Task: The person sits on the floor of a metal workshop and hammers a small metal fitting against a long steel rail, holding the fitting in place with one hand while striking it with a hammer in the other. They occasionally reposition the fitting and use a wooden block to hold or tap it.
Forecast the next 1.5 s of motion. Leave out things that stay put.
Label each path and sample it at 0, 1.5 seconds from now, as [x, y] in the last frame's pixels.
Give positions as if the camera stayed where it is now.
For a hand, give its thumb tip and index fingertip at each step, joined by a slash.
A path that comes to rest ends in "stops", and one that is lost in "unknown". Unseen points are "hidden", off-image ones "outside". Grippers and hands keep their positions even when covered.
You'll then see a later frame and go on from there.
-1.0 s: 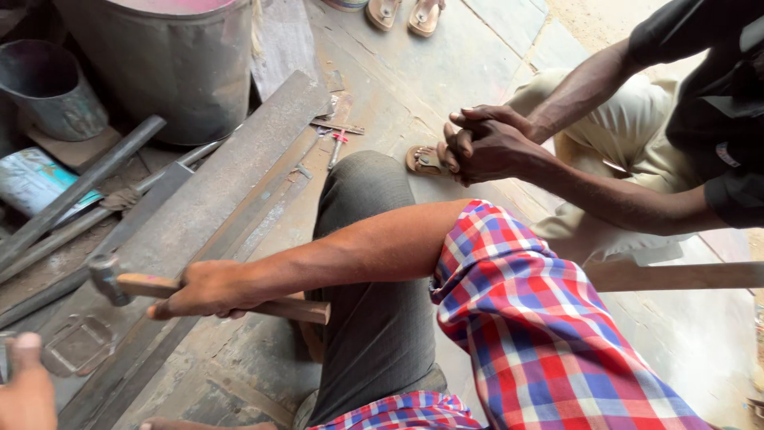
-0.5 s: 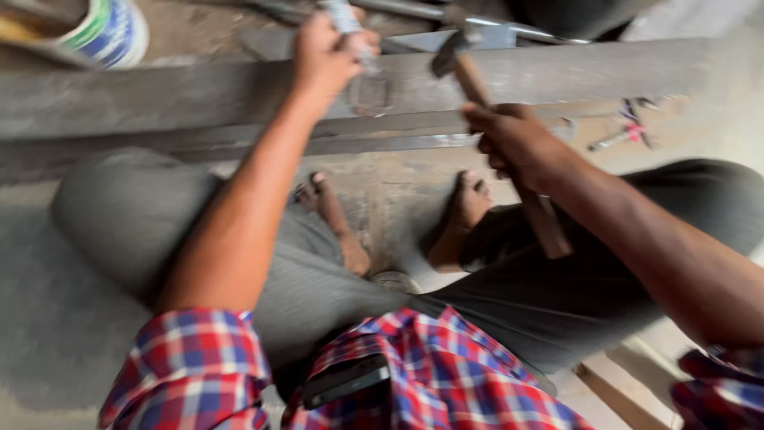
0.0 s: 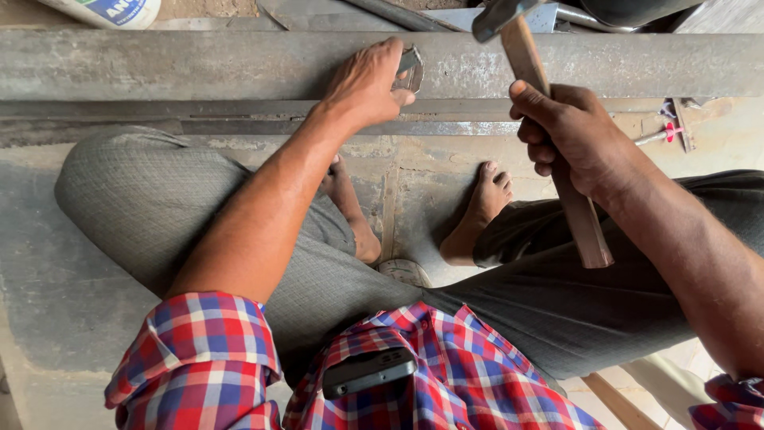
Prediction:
hammer with wooden handle: [540, 102] [577, 93]
left hand: [404, 97]/[391, 63] [408, 47]/[402, 53]
right hand: [513, 84]/[517, 119] [537, 91]/[554, 120]

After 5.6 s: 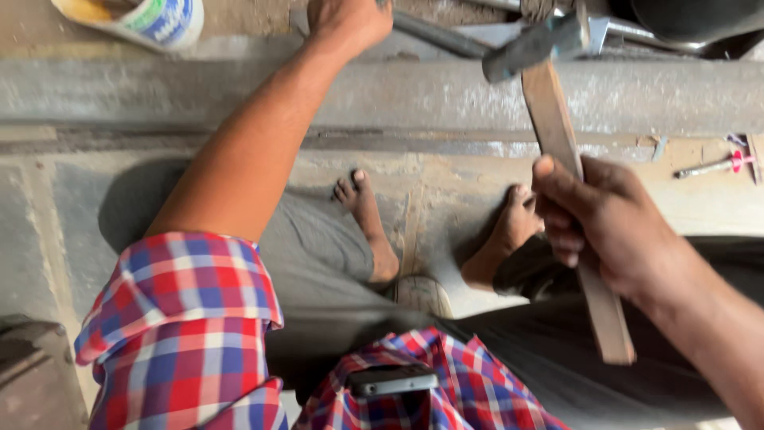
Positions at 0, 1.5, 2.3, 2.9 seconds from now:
hammer with wooden handle: [559, 149] [572, 146] [585, 123] [565, 115]
short steel punch: hidden [379, 76] [411, 49] [415, 71]
left hand: [386, 10]/outside [399, 84]/[372, 93] [429, 68]/[418, 39] [423, 87]/[420, 67]
right hand: [544, 166]/[549, 194] [545, 135]/[555, 168] [546, 147]/[558, 173] [536, 149]/[547, 156]

